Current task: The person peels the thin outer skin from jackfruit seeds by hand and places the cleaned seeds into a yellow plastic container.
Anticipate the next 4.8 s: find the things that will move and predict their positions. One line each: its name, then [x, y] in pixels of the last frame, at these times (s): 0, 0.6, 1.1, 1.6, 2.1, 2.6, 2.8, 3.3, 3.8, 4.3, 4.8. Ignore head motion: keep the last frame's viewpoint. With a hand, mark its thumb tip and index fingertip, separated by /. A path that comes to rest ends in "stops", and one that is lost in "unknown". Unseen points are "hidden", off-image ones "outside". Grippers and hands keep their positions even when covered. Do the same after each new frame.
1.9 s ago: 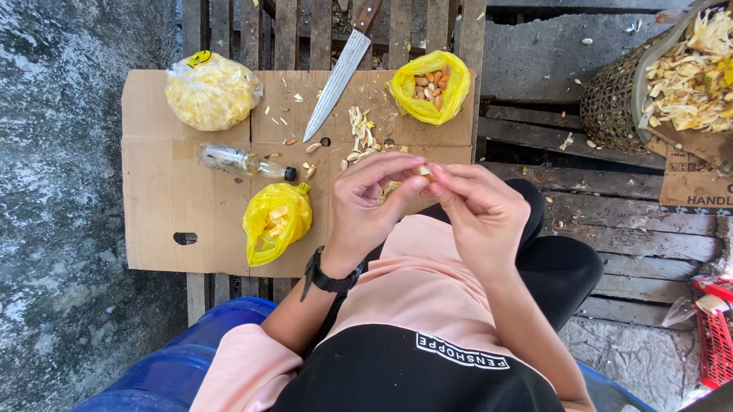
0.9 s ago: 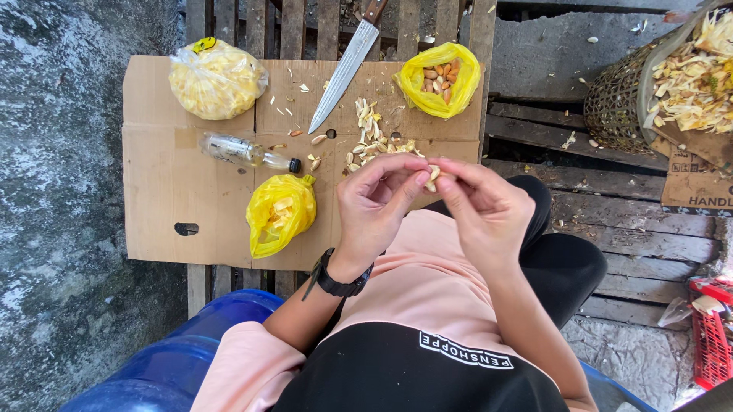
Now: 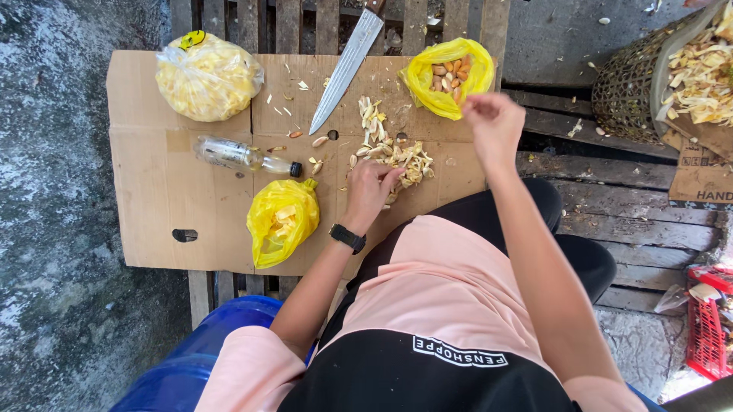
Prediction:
jackfruit seed: hidden hidden [405, 143] [460, 190] [471, 209] [463, 205] [469, 209] [464, 214] [466, 217] [466, 217] [473, 209]
left hand: [402, 175]/[392, 173] [375, 142]/[370, 131] [395, 144]/[400, 132] [442, 186]/[453, 171] [457, 211]/[468, 194] [457, 211]/[463, 190] [457, 205]/[466, 189] [442, 211]/[454, 202] [451, 210]/[459, 197] [443, 205]/[457, 197] [464, 213]/[469, 203]
right hand: [466, 107]/[468, 98] [387, 134]/[377, 122] [413, 157]/[410, 139] [475, 206]/[476, 189] [475, 217]/[482, 207] [474, 228]/[476, 207] [478, 223]/[483, 205] [485, 220]/[487, 199] [485, 227]/[488, 218] [484, 222]/[500, 213] [471, 218]/[482, 212]

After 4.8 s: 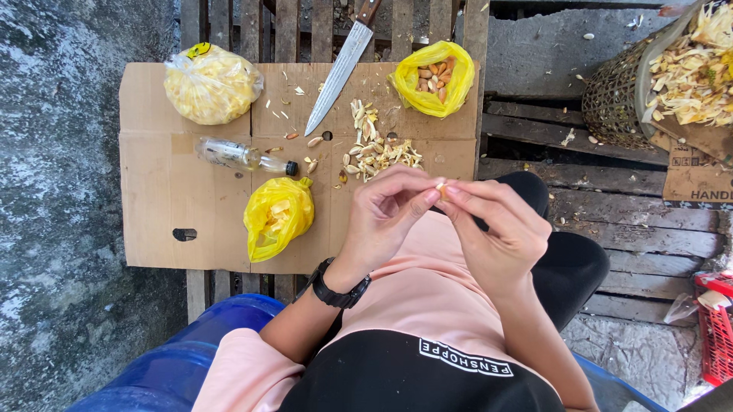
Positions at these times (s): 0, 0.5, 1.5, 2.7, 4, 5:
jackfruit seed: [442, 189] [442, 184] [423, 107] hidden hidden hidden
jackfruit seed: hidden hidden hidden [430, 165] [447, 184] [431, 182]
left hand: [435, 194]/[439, 184] [429, 192]/[435, 175] [378, 165]/[377, 164] [415, 169]/[422, 154] [441, 199]/[441, 169] [426, 189]/[428, 163]
right hand: [441, 198]/[449, 188] [448, 193]/[451, 176] [406, 107]/[410, 103] [444, 172]/[438, 156] [462, 181]/[461, 171] [447, 186]/[450, 170]

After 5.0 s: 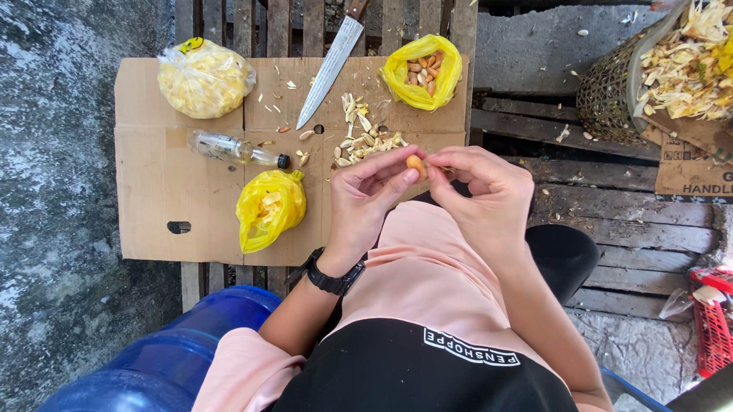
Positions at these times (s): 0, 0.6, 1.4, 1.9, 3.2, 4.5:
jackfruit seed: [416, 167] [344, 138] [431, 70] hidden hidden hidden
jackfruit seed: hidden hidden hidden hidden [364, 119] [373, 132]
left hand: [411, 175]/[413, 150] [350, 141]/[345, 123] [430, 72]/[427, 68] [340, 107]/[338, 95] [360, 118]/[359, 119] [358, 133]/[359, 134]
right hand: [431, 171]/[432, 155] [415, 151]/[397, 135] [412, 157]/[401, 150] [372, 110]/[363, 97] [368, 121]/[372, 120] [391, 130]/[387, 119]

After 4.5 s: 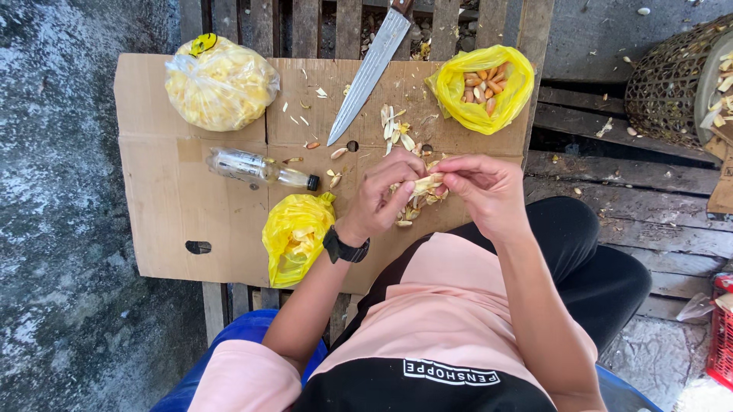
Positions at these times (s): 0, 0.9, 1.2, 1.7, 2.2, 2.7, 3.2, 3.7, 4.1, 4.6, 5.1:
jackfruit seed: [428, 182] [453, 208] [477, 142] [482, 98] hidden hidden hidden hidden hidden hidden hidden
jackfruit seed: [339, 152] [339, 152] [339, 152] [339, 152] [390, 167] [480, 192] [507, 231] [505, 238] [513, 251] [507, 241] [516, 243]
left hand: [413, 185]/[413, 186] [434, 188]/[439, 175] [413, 173]/[415, 166] [397, 188]/[391, 171] [346, 145]/[347, 142] [467, 199]/[473, 175] [486, 238]/[501, 232] [480, 235]/[484, 223] [494, 257]/[504, 251] [487, 249]/[493, 241] [487, 234]/[496, 220]
right hand: [448, 178]/[445, 166] [461, 208]/[461, 203] [487, 146]/[480, 137] [489, 98]/[487, 90] [420, 169]/[415, 164] [501, 204]/[493, 188] [516, 239]/[523, 228] [526, 250]/[523, 233] [524, 257]/[526, 250] [507, 257]/[518, 249] [534, 257]/[540, 245]

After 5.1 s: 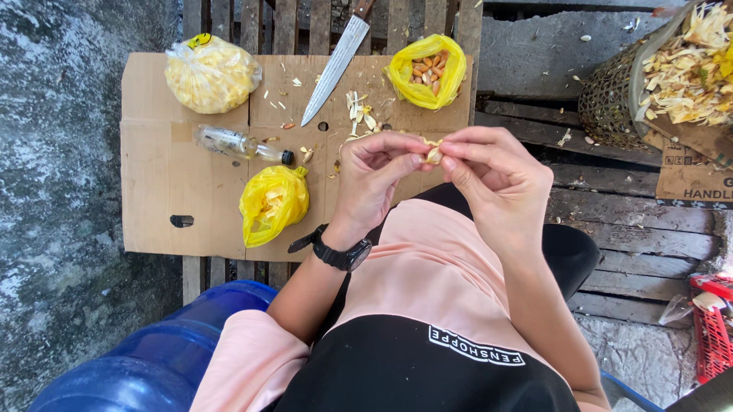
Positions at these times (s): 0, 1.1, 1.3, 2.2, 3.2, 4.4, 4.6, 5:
jackfruit seed: hidden hidden hidden hidden [363, 147] [413, 149] [419, 153] [425, 157]
left hand: [416, 156]/[421, 143] [421, 158]/[415, 146] [415, 160]/[405, 151] [399, 146]/[384, 153] [377, 143]/[368, 143] [402, 154]/[403, 138] [404, 156]/[409, 140] [411, 162]/[416, 148]
right hand: [446, 162]/[446, 146] [426, 162]/[433, 145] [417, 169]/[423, 153] [412, 142]/[416, 139] [395, 145]/[394, 137] [426, 161]/[423, 143] [432, 165]/[430, 150] [431, 164]/[434, 152]

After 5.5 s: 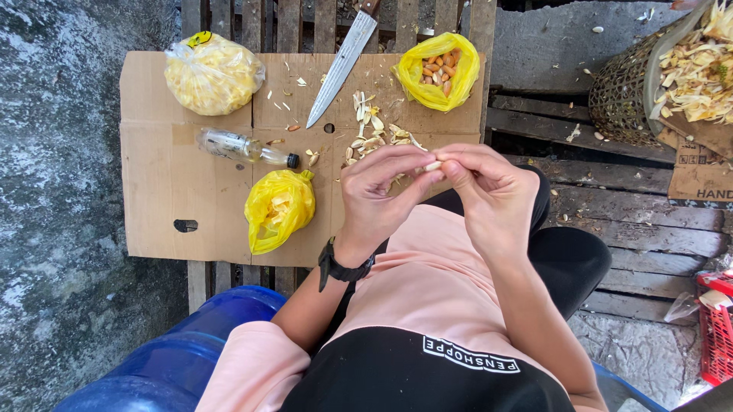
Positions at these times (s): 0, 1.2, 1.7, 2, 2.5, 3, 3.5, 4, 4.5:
jackfruit seed: [434, 166] [439, 178] [456, 159] [453, 111] hidden hidden hidden hidden hidden
jackfruit seed: hidden hidden hidden hidden hidden hidden [376, 126] [395, 140] [405, 157]
left hand: [436, 177]/[432, 157] [422, 175]/[431, 167] [405, 152]/[410, 141] [396, 149]/[403, 137] [379, 156]/[380, 146] [361, 131]/[357, 120] [376, 136]/[379, 122] [393, 149]/[398, 134] [397, 162]/[398, 150]
right hand: [443, 167]/[442, 156] [453, 178]/[447, 159] [458, 160]/[451, 144] [449, 120]/[451, 109] [434, 95]/[432, 87] [371, 115]/[363, 101] [382, 132]/[382, 108] [413, 161]/[418, 152] [417, 160]/[411, 145]

